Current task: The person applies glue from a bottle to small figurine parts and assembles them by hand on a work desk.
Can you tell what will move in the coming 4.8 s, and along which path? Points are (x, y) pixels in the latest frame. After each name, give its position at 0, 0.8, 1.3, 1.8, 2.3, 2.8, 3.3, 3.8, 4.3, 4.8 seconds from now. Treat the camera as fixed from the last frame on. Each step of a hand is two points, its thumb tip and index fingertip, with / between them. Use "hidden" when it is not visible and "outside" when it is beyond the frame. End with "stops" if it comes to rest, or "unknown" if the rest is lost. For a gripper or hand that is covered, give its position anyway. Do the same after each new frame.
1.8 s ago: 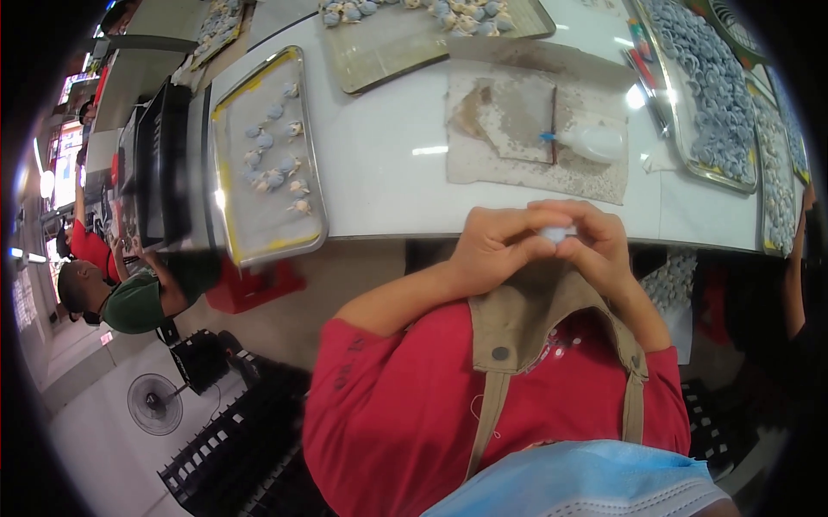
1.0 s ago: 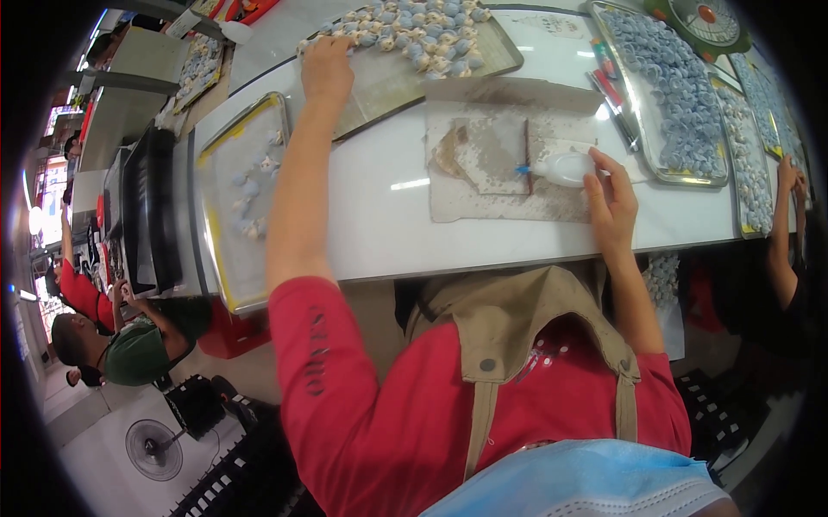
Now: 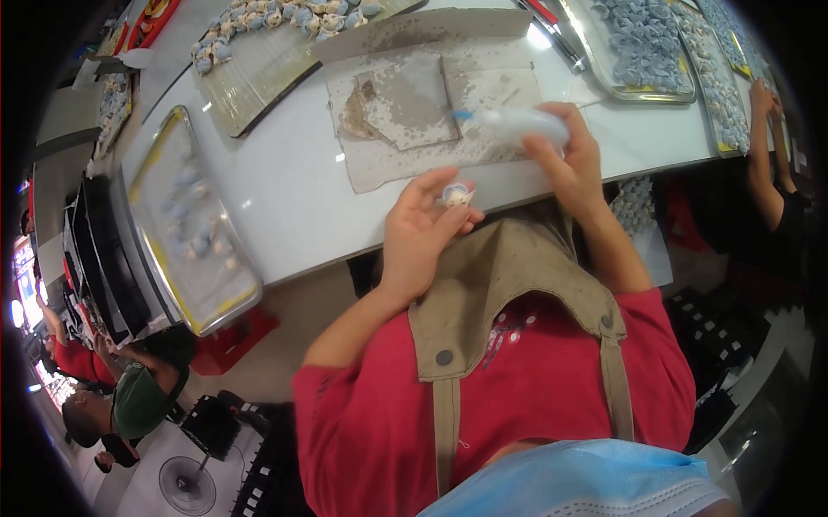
white glue bottle with blue nozzle: (524, 125) (532, 214) (546, 202) (545, 189) (502, 93) (498, 87) stops
small cream and blue figurine head: (455, 196) (449, 212) (452, 205) (450, 204) (463, 199) (456, 201) (460, 203) (463, 192) (461, 200) (472, 200)
small blue figurine hair piece: hidden hidden hidden hidden hidden hidden (646, 72) (495, 202) (465, 198) (473, 198)
left hand: (463, 207)/(458, 172) (465, 227)/(454, 190) (461, 218)/(451, 186) (457, 215)/(449, 185) (463, 208)/(463, 180) (461, 212)/(459, 181) (463, 214)/(460, 183) (476, 218)/(461, 164) (470, 213)/(461, 170) (476, 210)/(475, 178)
right hand: (523, 140)/(531, 116) (514, 218)/(548, 187) (529, 205)/(561, 182) (531, 187)/(556, 164) (534, 77)/(533, 70) (616, 68)/(620, 57) (628, 66)/(627, 58) (511, 197)/(498, 193) (490, 209)/(487, 190) (497, 209)/(493, 186)

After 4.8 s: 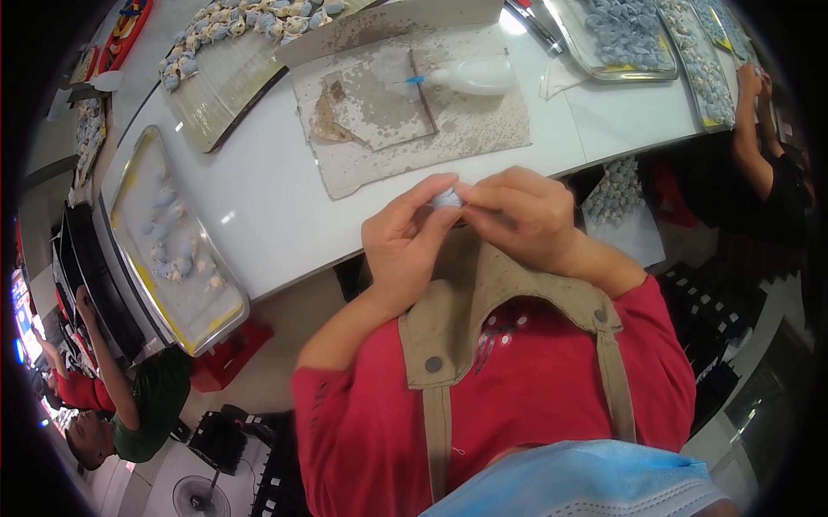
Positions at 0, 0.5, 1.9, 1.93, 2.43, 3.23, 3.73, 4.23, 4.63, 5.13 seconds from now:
small cream and blue figurine head: (446, 202) (442, 169) hidden hidden hidden hidden (329, 301) (351, 305) (362, 320) (384, 304)
small blue figurine hair piece: (448, 199) (442, 169) hidden hidden hidden hidden (329, 301) (351, 305) (362, 320) (385, 305)
left hand: (452, 211)/(448, 177) (447, 195)/(443, 163) (377, 263)/(374, 246) (375, 266)/(372, 249) (360, 291)/(360, 273) (346, 370)/(331, 345) (347, 323)/(324, 307) (371, 310)/(336, 296) (381, 322)/(345, 324) (399, 318)/(371, 304)
right hand: (474, 208)/(467, 185) (458, 163)/(436, 124) outside outside outside (298, 452)/(261, 451) (346, 245)/(315, 202) (368, 254)/(330, 216) (390, 266)/(344, 225) (400, 308)/(364, 290)

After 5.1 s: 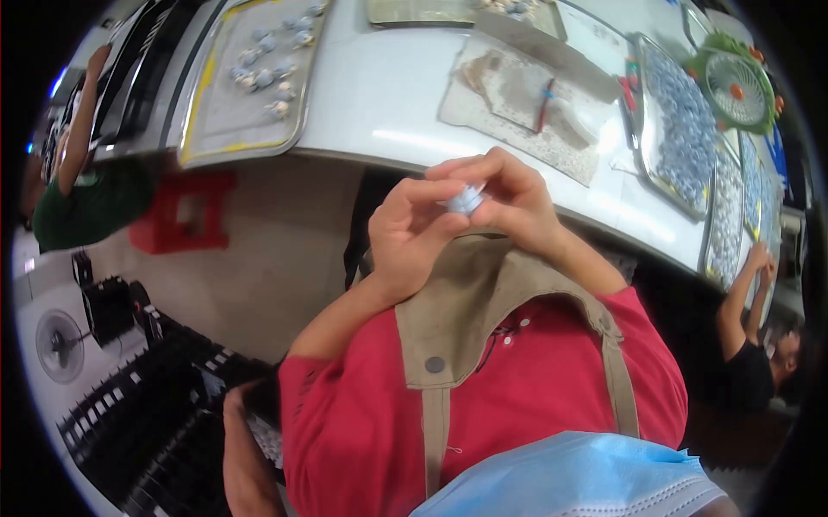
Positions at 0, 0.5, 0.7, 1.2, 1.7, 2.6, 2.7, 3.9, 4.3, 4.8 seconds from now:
small cream and blue figurine head: (464, 200) (484, 206) (476, 200) (377, 139) (224, 145) stops
small blue figurine hair piece: (464, 202) (483, 207) (475, 201) (377, 139) (224, 145) stops
left hand: (463, 223)/(458, 190) (475, 224)/(471, 194) (471, 215)/(464, 188) (378, 150)/(369, 131) (142, 208)/(114, 220) (125, 376)/(130, 382) (113, 329)/(113, 333) (477, 351)/(480, 351) (560, 484)/(610, 412) outside/(709, 434)
right hand: (470, 215)/(458, 179) (491, 224)/(492, 194) (482, 215)/(484, 186) (451, 159)/(444, 124) (460, 135)/(451, 131) (524, 155)/(486, 165) (570, 263)/(506, 227) (715, 374)/(692, 383) (737, 389)/(719, 399) (760, 367)/(732, 385)

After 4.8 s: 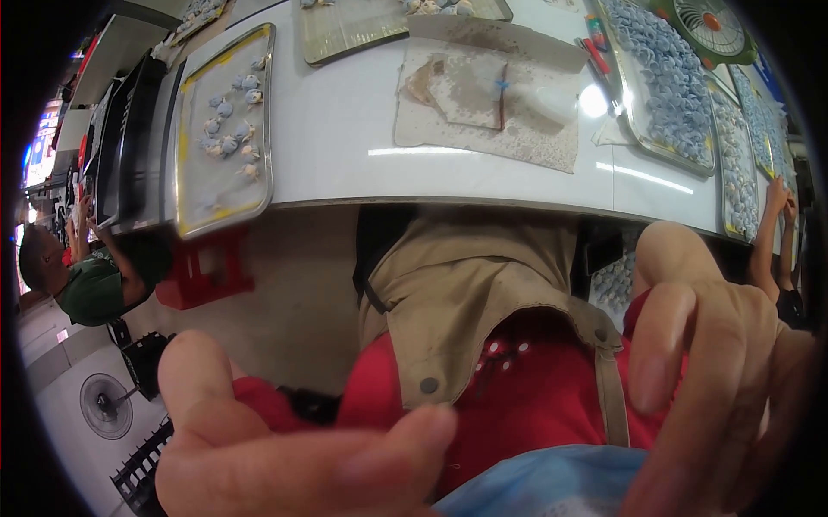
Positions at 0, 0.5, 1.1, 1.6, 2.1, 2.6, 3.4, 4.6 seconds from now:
left hand: outside (251, 485)/outside (375, 126)/(386, 109) (413, 58)/(420, 44) (412, 37)/(419, 23) (561, 35)/(590, 36) (626, 275)/(629, 269) (614, 200)/(613, 194)
right hand: (767, 384)/(729, 408) (778, 279)/(751, 308) (634, 178)/(604, 203) (622, 173)/(595, 198) (610, 178)/(586, 202) (585, 144)/(581, 169) (612, 196)/(607, 196) (601, 200)/(602, 201)

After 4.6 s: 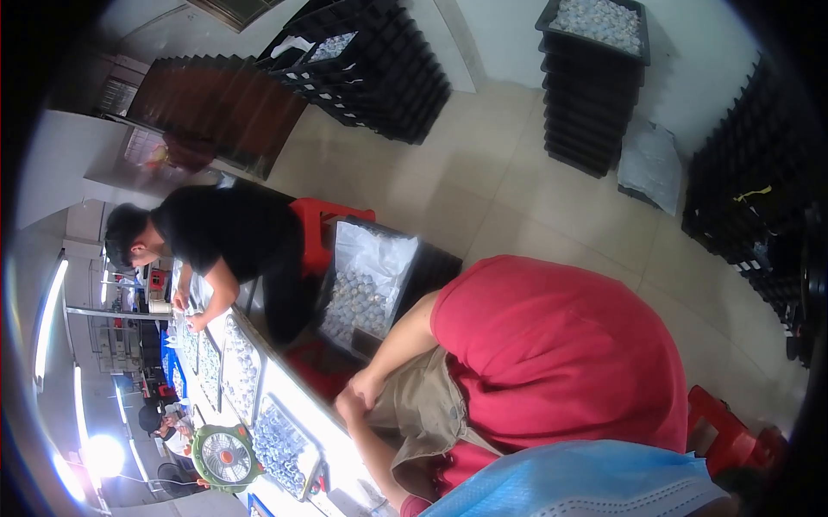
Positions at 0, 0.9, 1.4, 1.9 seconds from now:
left hand: (350, 385)/(350, 385) (346, 387)/(347, 393) (361, 402)/(352, 394) (371, 407)/(354, 403)
right hand: (357, 410)/(357, 404) (363, 401)/(361, 395) (379, 408)/(377, 405) (399, 403)/(397, 404)

